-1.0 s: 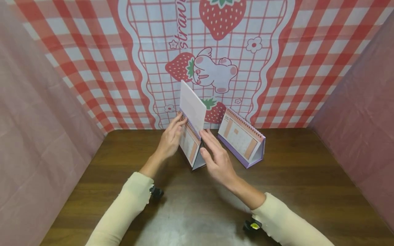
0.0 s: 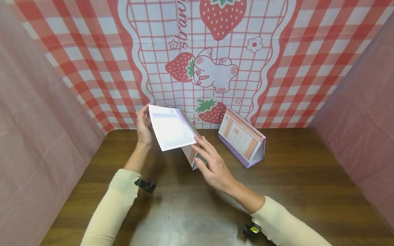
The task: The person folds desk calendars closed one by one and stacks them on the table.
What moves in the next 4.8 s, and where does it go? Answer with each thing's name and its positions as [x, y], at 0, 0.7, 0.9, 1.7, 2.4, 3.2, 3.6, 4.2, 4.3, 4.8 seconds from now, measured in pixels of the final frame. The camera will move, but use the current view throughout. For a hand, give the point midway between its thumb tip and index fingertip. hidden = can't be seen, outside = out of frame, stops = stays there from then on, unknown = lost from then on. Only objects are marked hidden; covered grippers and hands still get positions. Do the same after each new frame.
brown 2027 desk calendar: [187, 139] [186, 140] [187, 140] [190, 141] [191, 143] stops
left hand: [148, 107] [156, 123] [162, 125] [180, 121] [188, 122] stops
right hand: [197, 151] [197, 159] [197, 158] [212, 148] [211, 155] [209, 154] [209, 154] [213, 150] [214, 149] [215, 146]

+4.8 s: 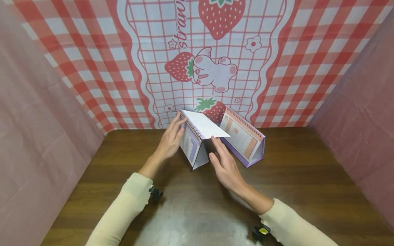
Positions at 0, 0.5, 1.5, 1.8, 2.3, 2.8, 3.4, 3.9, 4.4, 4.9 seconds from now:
brown 2027 desk calendar: [194, 142] [193, 142] [187, 140] [184, 136] [178, 135] [180, 140] [187, 140] stops
left hand: [189, 123] [188, 124] [178, 116] [150, 103] [148, 111] [160, 122] [172, 126] [173, 120] [177, 122] [176, 123]
right hand: [215, 145] [212, 141] [201, 146] [197, 149] [195, 154] [197, 157] [197, 158] [200, 151] [199, 151] [202, 149]

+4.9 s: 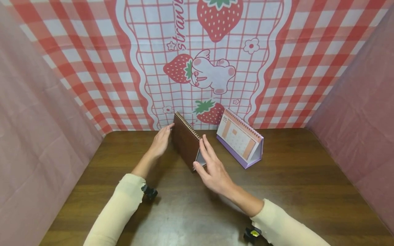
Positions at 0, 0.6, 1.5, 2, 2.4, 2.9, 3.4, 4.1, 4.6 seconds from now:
brown 2027 desk calendar: [187, 142] [188, 141] [189, 141] [190, 141] [191, 141] [192, 143] [194, 144] stops
left hand: [175, 124] [172, 126] [169, 122] [174, 123] [171, 125] [170, 129] [168, 131] [171, 131] [172, 133]
right hand: [201, 150] [209, 142] [211, 143] [210, 143] [214, 139] [217, 136] [219, 135] stops

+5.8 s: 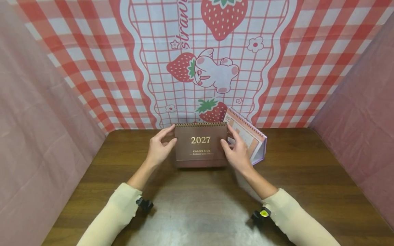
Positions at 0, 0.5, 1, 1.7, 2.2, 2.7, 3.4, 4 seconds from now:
brown 2027 desk calendar: [201, 146] [201, 146] [202, 148] [205, 156] [206, 161] [206, 165] [207, 170] [208, 171]
left hand: [180, 132] [180, 133] [181, 135] [184, 140] [186, 143] [188, 148] [189, 154] [190, 153]
right hand: [228, 132] [229, 134] [229, 136] [231, 141] [231, 145] [229, 150] [227, 155] [226, 157]

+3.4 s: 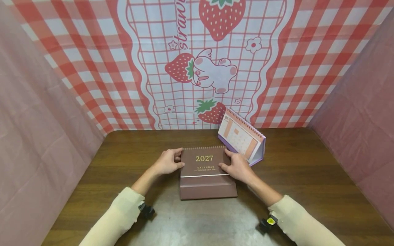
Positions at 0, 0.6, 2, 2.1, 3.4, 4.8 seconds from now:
left hand: [188, 155] [189, 154] [204, 169] [204, 170] [196, 172] [199, 172]
right hand: [226, 155] [225, 157] [204, 169] [204, 170] [215, 172] [210, 174]

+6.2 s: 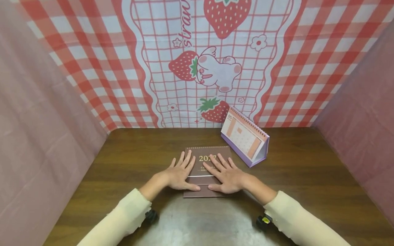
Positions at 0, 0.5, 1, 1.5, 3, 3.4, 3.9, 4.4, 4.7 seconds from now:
brown 2027 desk calendar: [209, 171] [209, 171] [209, 170] [209, 170] [208, 168] [209, 167] [206, 166] [194, 166] [183, 167]
left hand: [201, 171] [195, 170] [190, 159] [191, 158] [193, 159] [194, 160] [192, 158] [181, 159] [171, 159]
right hand: [208, 173] [217, 171] [223, 161] [225, 162] [225, 162] [225, 162] [223, 161] [212, 160] [202, 162]

